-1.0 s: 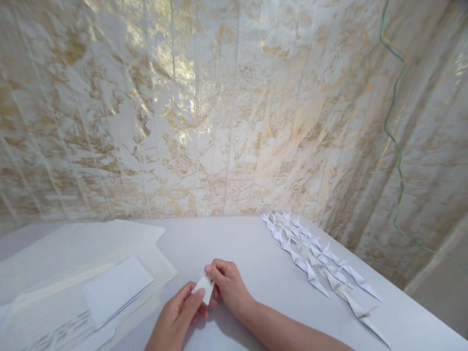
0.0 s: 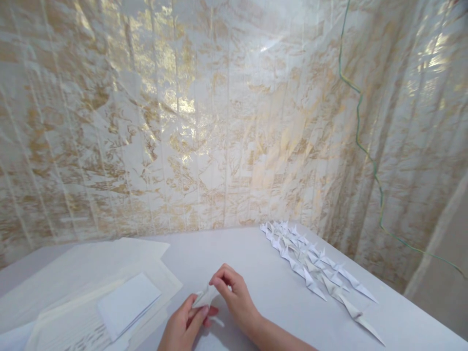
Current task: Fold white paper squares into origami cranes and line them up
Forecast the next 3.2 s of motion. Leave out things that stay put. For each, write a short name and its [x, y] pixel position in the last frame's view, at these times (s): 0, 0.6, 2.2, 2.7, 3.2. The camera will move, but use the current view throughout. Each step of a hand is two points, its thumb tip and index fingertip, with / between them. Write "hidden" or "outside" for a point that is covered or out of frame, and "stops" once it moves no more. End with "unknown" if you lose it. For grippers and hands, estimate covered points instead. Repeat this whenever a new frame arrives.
off-white origami crane: [205, 296] [202, 302] [255, 290] [343, 314] [338, 313]
right hand: [213, 278]/[210, 291] [206, 294]/[207, 304] [251, 283]/[252, 286] [343, 304]/[340, 307] [339, 313]/[332, 306]

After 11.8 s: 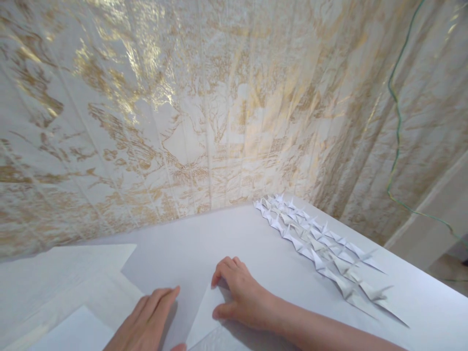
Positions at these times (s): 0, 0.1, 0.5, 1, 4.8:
white paper square: [208, 322] [206, 315] [219, 302] [224, 309] [196, 340]
right hand: [214, 327]/[213, 292] [213, 333]/[211, 285] [218, 335]/[220, 286] [236, 308]/[225, 264] [207, 336]/[195, 301]

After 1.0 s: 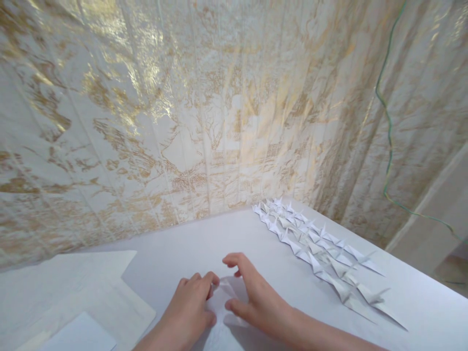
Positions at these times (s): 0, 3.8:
white paper square: [221, 314] [193, 346]
right hand: [233, 313]/[222, 269] [205, 341]/[193, 306]

